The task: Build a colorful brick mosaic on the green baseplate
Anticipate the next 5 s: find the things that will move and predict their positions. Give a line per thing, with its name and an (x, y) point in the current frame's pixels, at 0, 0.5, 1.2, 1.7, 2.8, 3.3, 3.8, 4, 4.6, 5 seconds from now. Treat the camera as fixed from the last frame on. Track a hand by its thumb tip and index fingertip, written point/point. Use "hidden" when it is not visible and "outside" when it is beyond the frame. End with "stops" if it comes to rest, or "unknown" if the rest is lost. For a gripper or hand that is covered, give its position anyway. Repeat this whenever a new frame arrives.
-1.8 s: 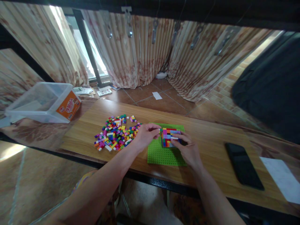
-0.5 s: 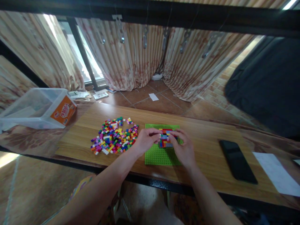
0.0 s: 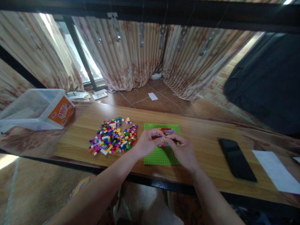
small white brick: (164, 138) (174, 137) (168, 139) hidden hidden hidden hidden hidden hidden hidden
small cream brick: hidden hidden hidden hidden (165, 140) (171, 138) (172, 138) (171, 139) (170, 139) hidden
left hand: (167, 140)/(165, 139) (161, 135)/(159, 134) (160, 135)/(159, 134) (160, 136)/(159, 136) (169, 140)/(165, 135) (167, 140)/(164, 135) (161, 140)/(161, 136) stops
right hand: (165, 139)/(163, 142) (177, 135)/(174, 133) (170, 139)/(169, 138) (168, 139)/(170, 137) (166, 138)/(163, 137) (172, 139)/(170, 138) (172, 140)/(170, 140) (171, 139)/(169, 139) (175, 135)/(174, 135) (170, 136)/(173, 134)

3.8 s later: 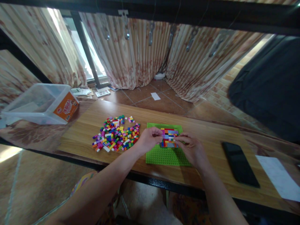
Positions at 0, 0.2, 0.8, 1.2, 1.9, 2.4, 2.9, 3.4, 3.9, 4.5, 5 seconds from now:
small yellow brick: hidden hidden hidden hidden hidden (169, 141) (181, 138) (176, 140) hidden hidden hidden
left hand: (164, 140)/(164, 136) (164, 140)/(164, 136) (164, 140)/(164, 136) (163, 140)/(163, 136) (164, 140)/(164, 136) (173, 140)/(169, 136) (168, 138)/(165, 136) (164, 139)/(165, 138) (164, 139)/(165, 138) (164, 142)/(161, 132) (164, 144)/(162, 132)
right hand: (175, 141)/(172, 140) (174, 140)/(172, 140) (178, 136)/(177, 135) (173, 136)/(175, 135) (182, 133)/(179, 134) (170, 142)/(164, 140) (181, 139)/(179, 138) (177, 141)/(174, 139) (179, 138)/(178, 138) (175, 136)/(176, 135) (175, 136)/(176, 134)

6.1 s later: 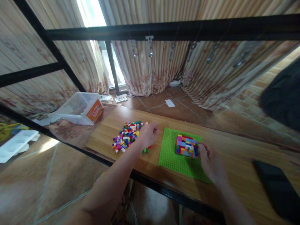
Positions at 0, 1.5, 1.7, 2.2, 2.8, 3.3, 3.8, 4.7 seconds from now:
small pale pink brick: hidden hidden (175, 141) (179, 147) (204, 145) (195, 149) (195, 148) hidden
small yellow brick: hidden hidden (176, 137) (174, 140) (172, 143) (172, 143) hidden hidden
left hand: (157, 131)/(160, 127) (165, 136)/(167, 131) (175, 142)/(175, 137) (183, 148)/(181, 147) (168, 138)/(167, 140) (170, 144)/(171, 143) (171, 143)/(171, 144) (176, 142)/(176, 144)
right hand: (200, 145)/(197, 145) (196, 143)/(194, 139) (185, 146)/(181, 139) (181, 147)/(177, 144) (205, 146)/(204, 144) (197, 150)/(194, 148) (194, 149)/(194, 146) (193, 147)/(195, 144)

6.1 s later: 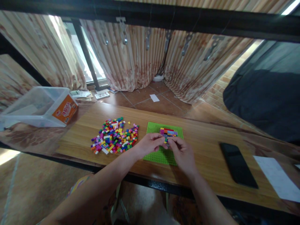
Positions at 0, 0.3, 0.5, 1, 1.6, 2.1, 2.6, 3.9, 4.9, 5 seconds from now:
small dark green brick: (166, 139) (167, 140) (166, 139) (169, 142) (178, 140) (176, 141) hidden hidden hidden hidden
left hand: (168, 138)/(167, 143) (168, 142)/(167, 143) (167, 143)/(167, 145) (166, 142)/(166, 145) (161, 140)/(161, 143) (161, 142)/(161, 145) (161, 142)/(161, 145) (168, 145)/(166, 149) (158, 140)/(158, 143) (158, 140)/(158, 143)
right hand: (169, 140)/(165, 142) (169, 140)/(166, 143) (168, 141)/(166, 143) (172, 140)/(170, 143) (178, 140)/(177, 141) (175, 141)/(177, 141) (176, 137)/(176, 139) (168, 142)/(167, 145) (167, 138)/(166, 139) (167, 139)/(166, 140)

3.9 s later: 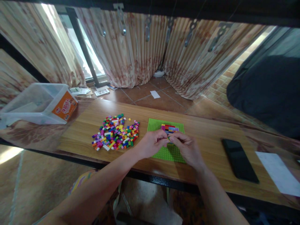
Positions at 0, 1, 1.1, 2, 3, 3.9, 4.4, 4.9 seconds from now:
small yellow brick: (168, 137) hidden hidden (161, 136) hidden hidden hidden hidden
left hand: (169, 141)/(168, 145) (159, 136)/(159, 139) (159, 136)/(159, 139) (160, 135)/(163, 137) (161, 137)/(165, 137) (154, 123)/(160, 130) (149, 120)/(158, 127) (149, 120)/(157, 127)
right hand: (169, 138)/(168, 141) (168, 135)/(168, 136) (168, 135)/(167, 136) (171, 136)/(168, 134) (168, 135)/(165, 133) (166, 132)/(169, 127) stops

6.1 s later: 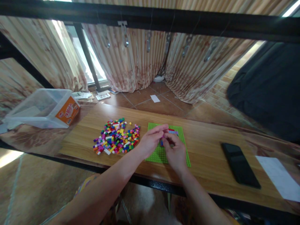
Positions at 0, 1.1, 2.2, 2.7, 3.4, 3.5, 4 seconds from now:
left hand: (164, 133)/(168, 128) (168, 135)/(165, 138) (163, 135)/(162, 137) (158, 136)/(158, 138) (160, 138)/(160, 139) stops
right hand: (164, 139)/(161, 136) (168, 136)/(164, 136) (164, 140)/(161, 136) (168, 138)/(166, 138) (164, 138)/(163, 136) (165, 137)/(164, 135) (163, 136)/(166, 132)

